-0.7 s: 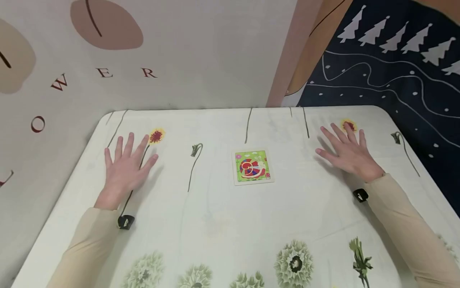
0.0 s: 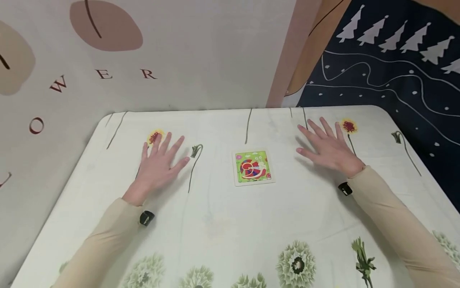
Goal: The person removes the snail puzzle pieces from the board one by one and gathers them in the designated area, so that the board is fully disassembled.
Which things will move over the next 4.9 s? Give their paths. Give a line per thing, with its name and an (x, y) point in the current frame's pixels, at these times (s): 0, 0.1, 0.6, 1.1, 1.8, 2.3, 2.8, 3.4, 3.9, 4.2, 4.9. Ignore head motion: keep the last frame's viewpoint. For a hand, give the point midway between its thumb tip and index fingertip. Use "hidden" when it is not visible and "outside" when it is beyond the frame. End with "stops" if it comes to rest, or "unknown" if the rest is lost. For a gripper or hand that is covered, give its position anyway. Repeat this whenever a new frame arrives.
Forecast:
left hand: (179, 147) (187, 149) (224, 168) (236, 176) (237, 175) stops
right hand: (292, 137) (288, 137) (266, 144) (251, 156) (237, 158) (234, 156) (234, 156) (237, 156) (237, 155) (236, 154) (240, 151)

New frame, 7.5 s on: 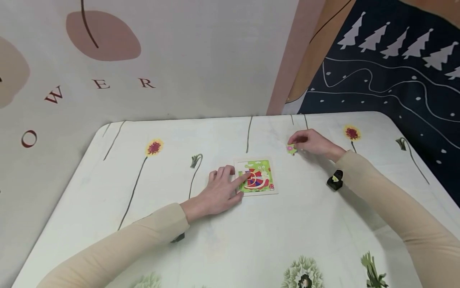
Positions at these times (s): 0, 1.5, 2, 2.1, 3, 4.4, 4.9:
left hand: (240, 184) (246, 183) (250, 182) stops
right hand: (286, 144) (266, 156) (254, 163) (251, 164) (244, 165) (245, 157) (251, 157)

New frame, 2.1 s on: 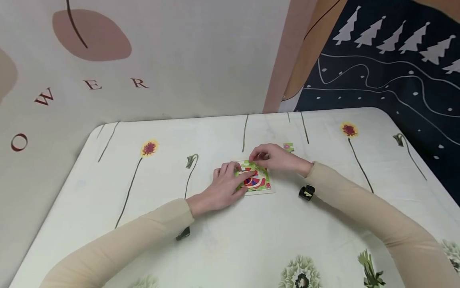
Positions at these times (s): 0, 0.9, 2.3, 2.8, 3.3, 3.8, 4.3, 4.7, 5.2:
green edge puzzle piece with red tab: (249, 165) (249, 164) (249, 162) (254, 161) (267, 158) (282, 156) (291, 154) (296, 151) (301, 147)
right hand: (246, 163) (240, 164) (241, 156) (247, 156) (262, 152) (276, 150) (285, 148) (292, 146) (295, 143)

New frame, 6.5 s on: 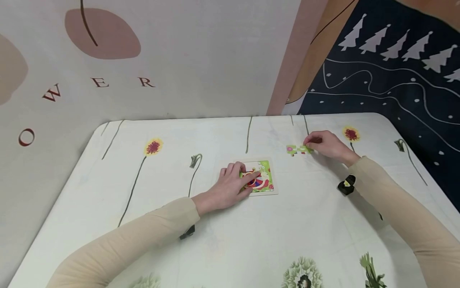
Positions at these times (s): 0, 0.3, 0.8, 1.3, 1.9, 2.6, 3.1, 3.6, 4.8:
left hand: (250, 181) (249, 182) (254, 179) (260, 184) stops
right hand: (300, 145) (301, 145) (302, 147) (292, 149) (271, 156) (256, 165) (256, 166) (257, 164) (267, 156)

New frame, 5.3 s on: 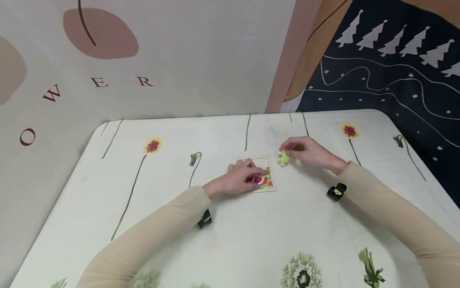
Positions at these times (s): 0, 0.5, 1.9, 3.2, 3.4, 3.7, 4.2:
green and white corner puzzle piece: (283, 158) (299, 155) (318, 146) stops
right hand: (277, 151) (293, 148) (311, 141) (311, 142) (305, 144) (299, 146) (286, 154)

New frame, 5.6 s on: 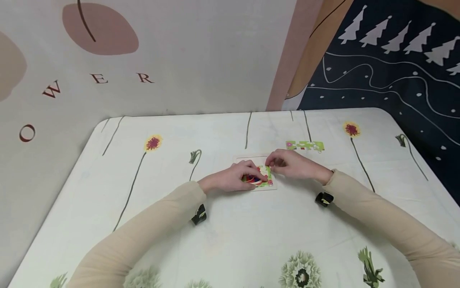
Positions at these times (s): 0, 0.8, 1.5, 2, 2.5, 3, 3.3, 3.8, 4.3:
white, green and red puzzle piece: (266, 170) (266, 170) (275, 170) (283, 167) (294, 163) (306, 159) (313, 157) (319, 156) (320, 157)
right hand: (263, 168) (264, 167) (271, 164) (281, 160) (292, 157) (303, 152) (311, 151) (318, 150) (318, 152)

